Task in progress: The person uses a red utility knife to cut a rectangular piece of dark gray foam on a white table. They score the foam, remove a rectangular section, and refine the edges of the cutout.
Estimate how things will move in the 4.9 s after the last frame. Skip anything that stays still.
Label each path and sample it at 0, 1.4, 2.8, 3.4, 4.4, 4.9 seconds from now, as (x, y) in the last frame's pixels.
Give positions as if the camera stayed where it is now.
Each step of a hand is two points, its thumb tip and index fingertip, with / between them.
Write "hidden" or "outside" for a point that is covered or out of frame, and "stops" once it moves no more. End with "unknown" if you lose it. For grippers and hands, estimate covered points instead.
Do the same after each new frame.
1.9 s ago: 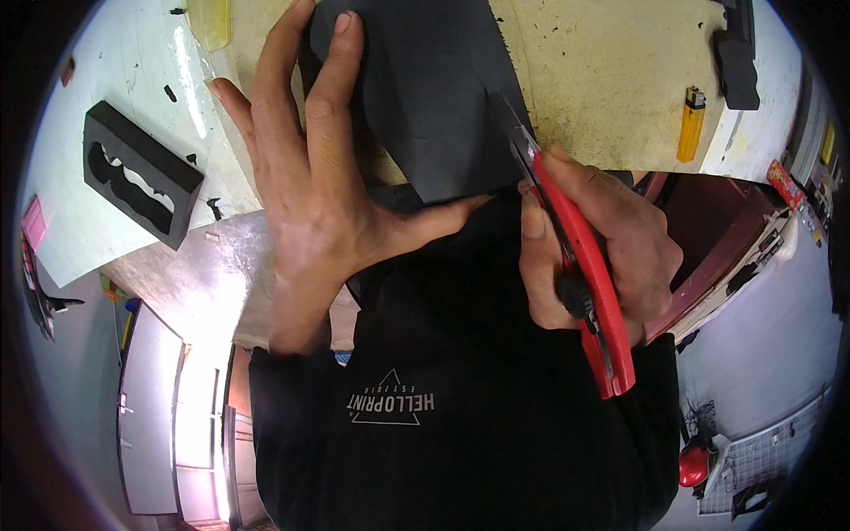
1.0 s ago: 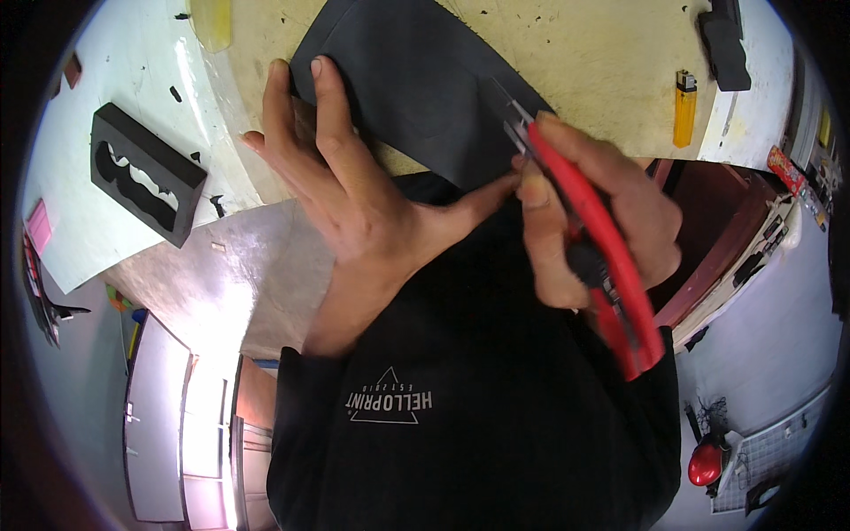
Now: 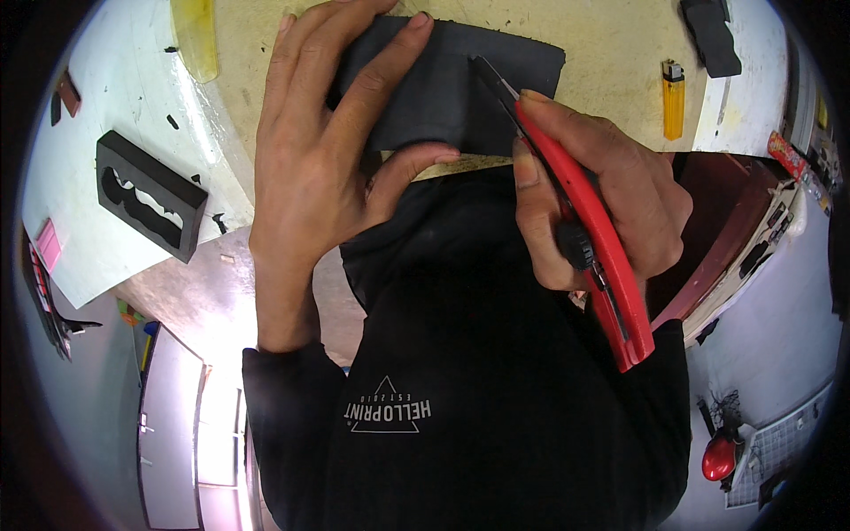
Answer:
red utility knife: (582, 219) (558, 253) (648, 294) (538, 227) (564, 146) (556, 162)
dark gray foam rectangle: (449, 86) (451, 97) (450, 105) (435, 91) (420, 81) (419, 64)
left hand: (446, 154)/(432, 24) (465, 158)/(420, 40) (466, 171)/(396, 60) (370, 155)/(346, 31) (373, 131)/(355, 11) (350, 88)/(344, 28)
right hand: (523, 154)/(526, 107) (515, 191)/(529, 144) (607, 258)/(642, 184) (472, 189)/(480, 141) (494, 100)/(511, 46) (505, 102)/(538, 51)

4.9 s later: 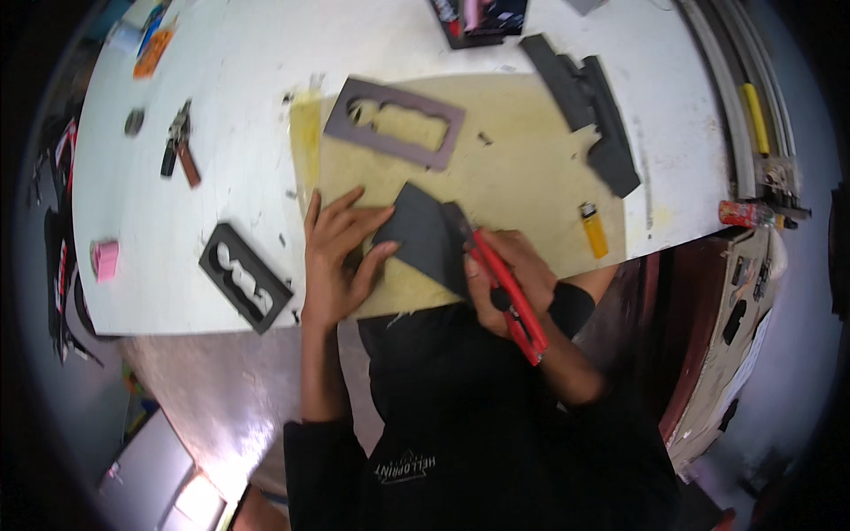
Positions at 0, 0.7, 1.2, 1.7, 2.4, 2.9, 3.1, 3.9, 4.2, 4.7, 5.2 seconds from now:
red utility knife: (502, 285) (448, 315) (444, 315) (438, 321) (436, 325) (525, 273) (550, 285) (531, 279) (535, 278) (530, 265) (534, 257)
left hand: (394, 249)/(393, 214) (381, 245)/(404, 214) (382, 241)/(402, 213) (380, 241)/(401, 213) (384, 242)/(404, 214) (380, 245)/(398, 219) (383, 240)/(397, 217) (369, 231)/(363, 205) (374, 234)/(363, 209) (376, 227)/(369, 199) (398, 231)/(383, 205)
right hand: (474, 257)/(484, 228) (428, 291)/(422, 261) (427, 288)/(419, 261) (425, 293)/(412, 260) (405, 309)/(403, 260) (494, 259)/(500, 230) (525, 263)/(540, 236) (506, 254)/(527, 229) (509, 255)/(527, 230) (515, 234)/(537, 216) (525, 221)/(549, 205)

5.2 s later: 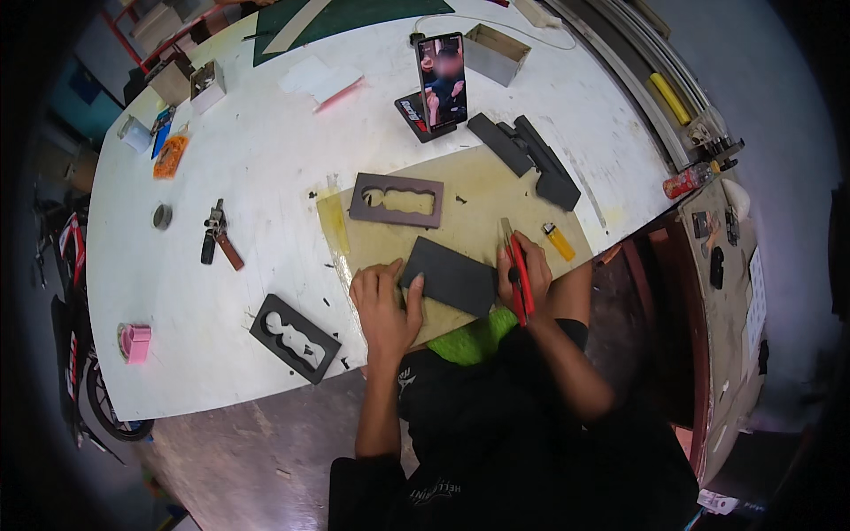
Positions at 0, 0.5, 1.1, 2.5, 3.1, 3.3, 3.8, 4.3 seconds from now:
red utility knife: (518, 273) (512, 278) (510, 282) (556, 287) (525, 316) (528, 292) (537, 267) (536, 268)
dark gray foam rectangle: (449, 276) (449, 276) (449, 276) (449, 276) (461, 249) (466, 238) stops
left hand: (413, 279)/(399, 261) (351, 384)/(359, 375) (363, 396)/(378, 381) (370, 399)/(390, 391) (372, 399)/(383, 391) (377, 396)/(390, 392) (378, 399)/(388, 398) (367, 392)/(385, 395)
right hand: (504, 250)/(517, 232) (495, 256)/(507, 237) (491, 261)/(503, 240) (536, 272)/(542, 255) (501, 313)/(513, 285) (507, 284)/(516, 259) (512, 254)/(524, 238) (507, 261)/(527, 240)

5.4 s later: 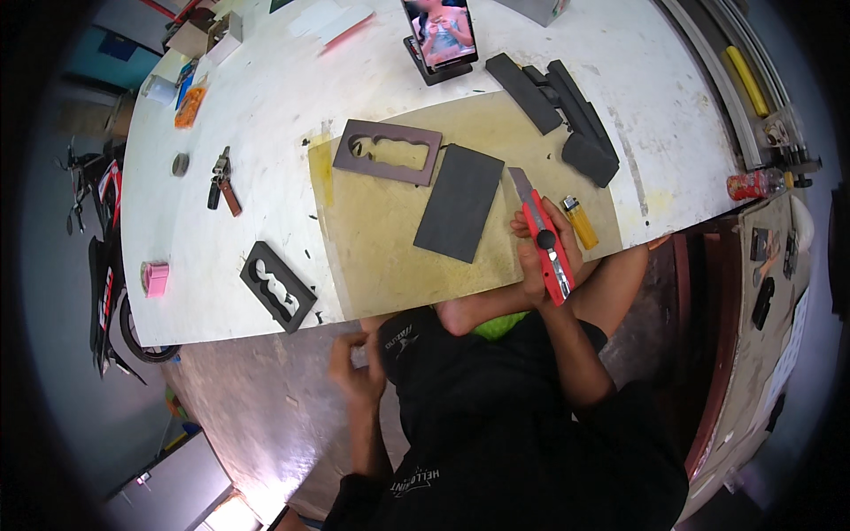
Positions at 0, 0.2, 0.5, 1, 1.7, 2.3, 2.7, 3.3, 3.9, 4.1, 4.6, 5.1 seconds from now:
red utility knife: (545, 236) (549, 236) (579, 272) (542, 271) (467, 245) (465, 243) (466, 238) (488, 275) (502, 281) (502, 246) (488, 235) (487, 227)
left hand: (376, 333)/(369, 333) (419, 273)/(407, 256) (460, 276)/(447, 246) (462, 271)/(431, 184) unknown
right hand: (515, 242)/(543, 198) (535, 233)/(551, 199) (554, 316)/(583, 244) (548, 308)/(556, 255) (472, 286)/(475, 246) (470, 296)/(472, 247) (478, 292)/(472, 243) (504, 329)/(496, 279) (514, 320)/(507, 274) (504, 277)/(507, 229) (497, 277)/(495, 232) (506, 276)/(497, 229)

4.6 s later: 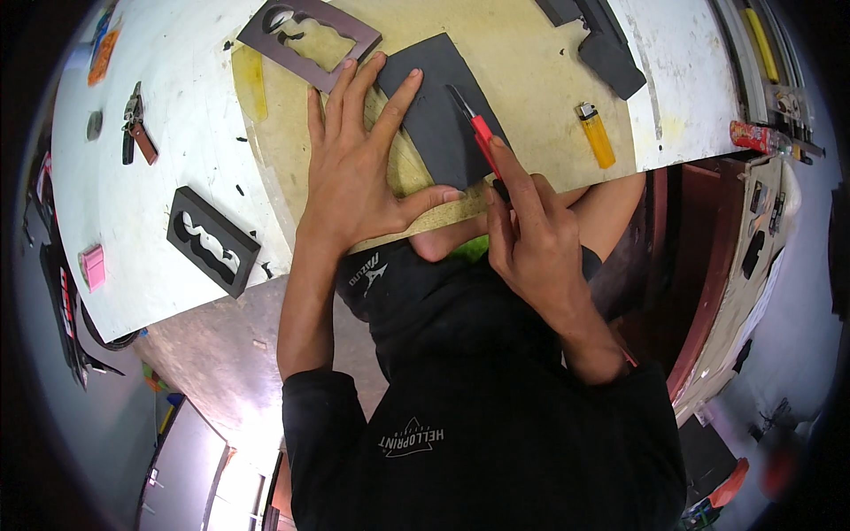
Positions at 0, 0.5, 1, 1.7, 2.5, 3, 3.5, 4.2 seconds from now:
red utility knife: (486, 143) (485, 133) (483, 130) (486, 130) (530, 181) (532, 187) (562, 178) (474, 157)
right hand: (497, 198)/(499, 140) (509, 197)/(501, 136) (514, 200)/(497, 133) (517, 200)/(501, 133) (566, 244)/(543, 181) (563, 247)/(549, 181) (578, 222)/(576, 162) (505, 213)/(491, 157)

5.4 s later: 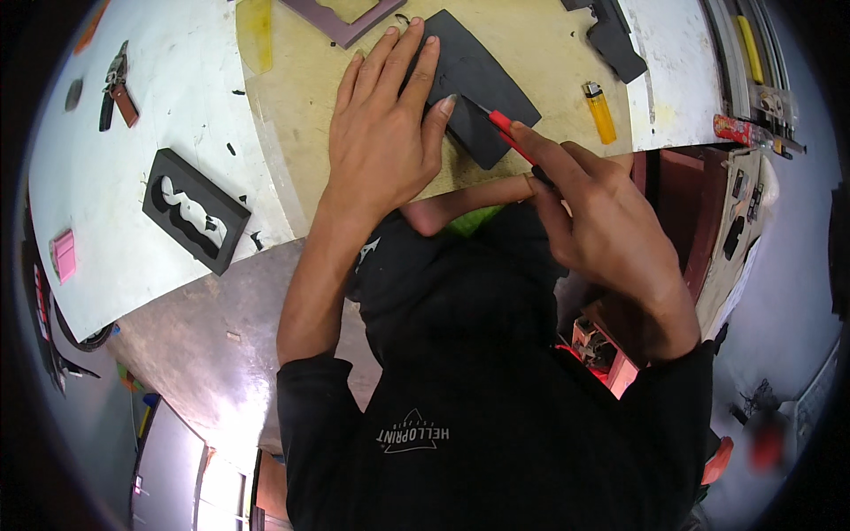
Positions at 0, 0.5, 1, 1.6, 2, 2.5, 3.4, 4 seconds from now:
red utility knife: (505, 129) (530, 145) (589, 138) (520, 126) (516, 128) (497, 115) (487, 109) (509, 129)
right hand: (542, 189)/(518, 130) (573, 191)/(537, 144) (615, 203)/(582, 135) (536, 168)/(524, 110) (531, 171)/(520, 114) (522, 168)/(509, 108) (528, 170)/(502, 112) (556, 179)/(523, 126)

